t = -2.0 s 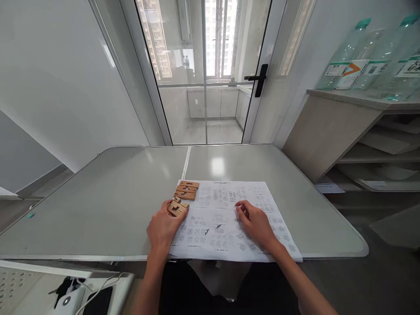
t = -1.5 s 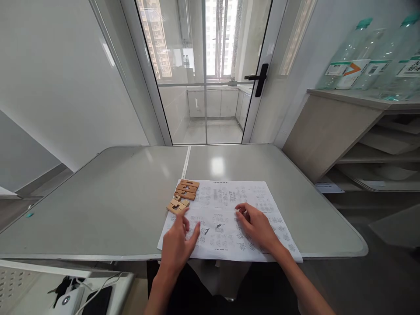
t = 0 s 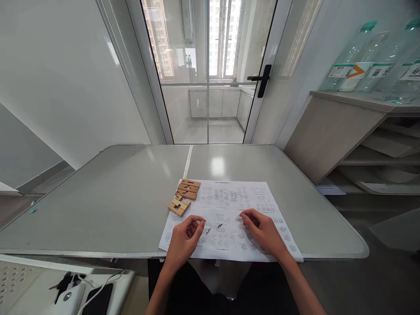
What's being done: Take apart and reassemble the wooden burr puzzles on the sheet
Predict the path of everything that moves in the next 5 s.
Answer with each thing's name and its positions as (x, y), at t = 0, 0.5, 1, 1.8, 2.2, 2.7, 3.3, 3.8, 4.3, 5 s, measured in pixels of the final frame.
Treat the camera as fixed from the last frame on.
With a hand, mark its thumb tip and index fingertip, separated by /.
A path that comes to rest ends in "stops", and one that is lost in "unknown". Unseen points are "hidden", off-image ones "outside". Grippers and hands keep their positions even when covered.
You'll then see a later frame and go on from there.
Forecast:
left hand: (205, 222)/(206, 224) (205, 222)/(205, 224) (205, 222)/(205, 224) (205, 222)/(205, 225) (205, 222)/(206, 225) (205, 222)/(206, 225) (205, 222)/(205, 225) (205, 222)/(205, 224) (205, 222)/(205, 225) (204, 221)/(201, 208)

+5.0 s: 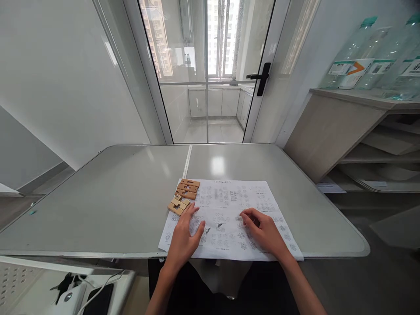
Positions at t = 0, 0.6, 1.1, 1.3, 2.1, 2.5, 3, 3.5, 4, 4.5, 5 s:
dark wooden slotted slat: (190, 183) (190, 183) (189, 181) (189, 181) (212, 187) (219, 191) (224, 196) (228, 198) (228, 198) (227, 196) (227, 194)
dark wooden notched slat: (188, 188) (188, 188) (185, 186) (185, 186) (206, 192) (212, 196) (217, 201) (222, 204) stops
dark wooden notched slat: (186, 194) (186, 194) (184, 192) (183, 191) (204, 198) (209, 200) (213, 205) (220, 210) (221, 209) (219, 206) (211, 203)
left hand: (203, 221)/(201, 208) (215, 207)/(205, 186) (217, 194)/(204, 182) (216, 194)/(204, 181) (240, 208)/(230, 191) (242, 215)/(237, 198) (250, 234)/(245, 205) (233, 216)/(218, 192) (230, 213)/(223, 192) (228, 214)/(218, 191) (214, 211)/(214, 189)
right hand: (243, 214)/(240, 220) (243, 214)/(240, 219) (243, 213)/(241, 219) (243, 213)/(241, 218) (243, 213)/(240, 218) (248, 207)/(246, 214) (249, 204)/(248, 210) (248, 209)/(246, 214) (246, 206)/(245, 212) (231, 196)/(232, 195) (228, 197)/(233, 198)

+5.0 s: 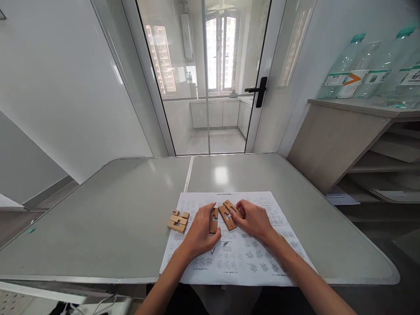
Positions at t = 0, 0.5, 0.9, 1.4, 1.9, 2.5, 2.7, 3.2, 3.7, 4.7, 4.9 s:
dark wooden slotted slat: (232, 208) (234, 207) (235, 205) (235, 203) (237, 201) (239, 192) (238, 192) (239, 191) (237, 192) (233, 195) (233, 196)
dark wooden notched slat: (214, 220) (212, 216) (212, 215) (215, 214) (217, 208) (233, 198) (231, 197) (232, 198) (232, 199) (230, 202) (230, 202)
left hand: (218, 227)/(218, 204) (214, 218)/(209, 208) (214, 217)/(209, 212) (215, 217)/(212, 212) (214, 213)/(215, 215) (229, 202)/(231, 208) stops
right hand: (233, 211)/(239, 212) (235, 211)/(242, 216) (235, 207)/(241, 214) (234, 207)/(239, 213) (236, 204)/(238, 210) (243, 198)/(238, 197) (242, 199)/(237, 196) (241, 201)/(237, 194) (240, 202)/(235, 192) (239, 205)/(232, 190) (239, 206)/(233, 190)

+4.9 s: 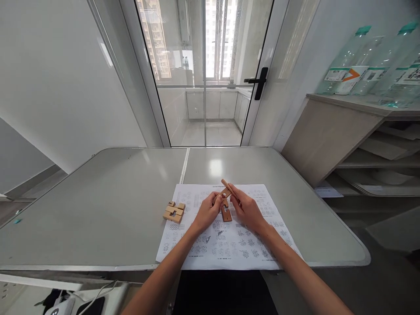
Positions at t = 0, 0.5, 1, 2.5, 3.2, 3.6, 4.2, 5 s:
dark wooden slotted slat: (229, 188) (228, 188) (228, 188) (222, 191) (222, 193) (223, 194) (223, 195) (215, 188)
dark wooden notched slat: (225, 194) (224, 194) (225, 194) (226, 191) (226, 189) (226, 189) (226, 188) (216, 184)
left hand: (224, 195)/(226, 200) (223, 195)/(226, 200) (224, 195)/(226, 199) (226, 195)/(229, 204) (225, 195)/(226, 204) (225, 196)/(227, 204) (225, 195)/(226, 203) (218, 189)/(220, 195)
right hand: (234, 198)/(228, 183) (233, 199)/(228, 183) (234, 200)/(228, 184) (232, 200)/(224, 187) (231, 202)/(223, 193) (232, 203)/(228, 201) (230, 202)/(228, 199) (227, 201)/(227, 195)

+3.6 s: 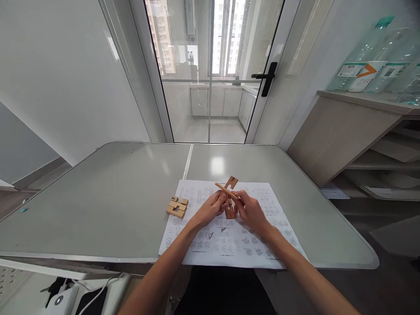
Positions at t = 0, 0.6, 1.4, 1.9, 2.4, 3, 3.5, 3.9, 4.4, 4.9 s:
dark wooden slotted slat: (226, 191) (227, 191) (219, 184) (216, 183) (221, 187) (224, 188) (229, 193) (231, 194) (239, 184) (255, 181)
dark wooden notched slat: (230, 212) (230, 212) (230, 212) (227, 206) (239, 185) (238, 185) (234, 192) (234, 193) (242, 187) (257, 182)
dark wooden notched slat: (230, 186) (230, 184) (219, 180) (216, 179) (221, 180) (224, 180) (229, 186) (231, 188) (241, 184) (255, 178)
left hand: (229, 192)/(230, 200) (229, 191)/(229, 200) (222, 185)/(224, 191) (219, 185)/(222, 190) (227, 190)/(230, 191) (230, 192)/(233, 191) (234, 197)/(240, 195) (237, 201)/(242, 200) (235, 200)/(239, 202) (234, 199)/(237, 203)
right hand: (235, 200)/(231, 198) (234, 199)/(231, 196) (230, 198)/(230, 192) (225, 221)/(224, 190) (246, 184)/(239, 180) (245, 186)/(234, 181) (235, 196)/(229, 184) (235, 196)/(233, 182) (243, 184)/(243, 178) (250, 181)/(262, 178)

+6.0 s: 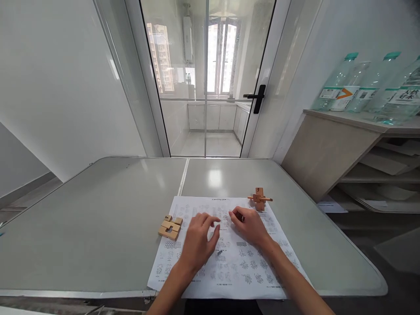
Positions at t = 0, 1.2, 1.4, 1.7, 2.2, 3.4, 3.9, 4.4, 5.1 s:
light wooden notched block: (174, 220) (205, 221) (221, 222) (224, 222) (223, 223) (234, 217) (232, 221) (229, 210) (234, 203)
light wooden notched block: (171, 227) (199, 224) (215, 224) (218, 223) (217, 224) stops
light wooden notched block: (168, 234) (194, 230) (209, 227) (212, 226) (210, 225) (210, 217) stops
left hand: (218, 225)/(220, 221) (205, 230)/(201, 210) (219, 234)/(219, 212) (224, 237)/(222, 211) (219, 241)/(217, 217) (216, 231)/(213, 209) (216, 230)/(213, 208) stops
right hand: (230, 212)/(234, 222) (230, 211)/(234, 222) (230, 212)/(234, 221) (230, 212)/(233, 221) (223, 235)/(222, 212) (226, 219)/(231, 216) (222, 225)/(235, 225) (229, 212)/(229, 218) (233, 208)/(230, 211)

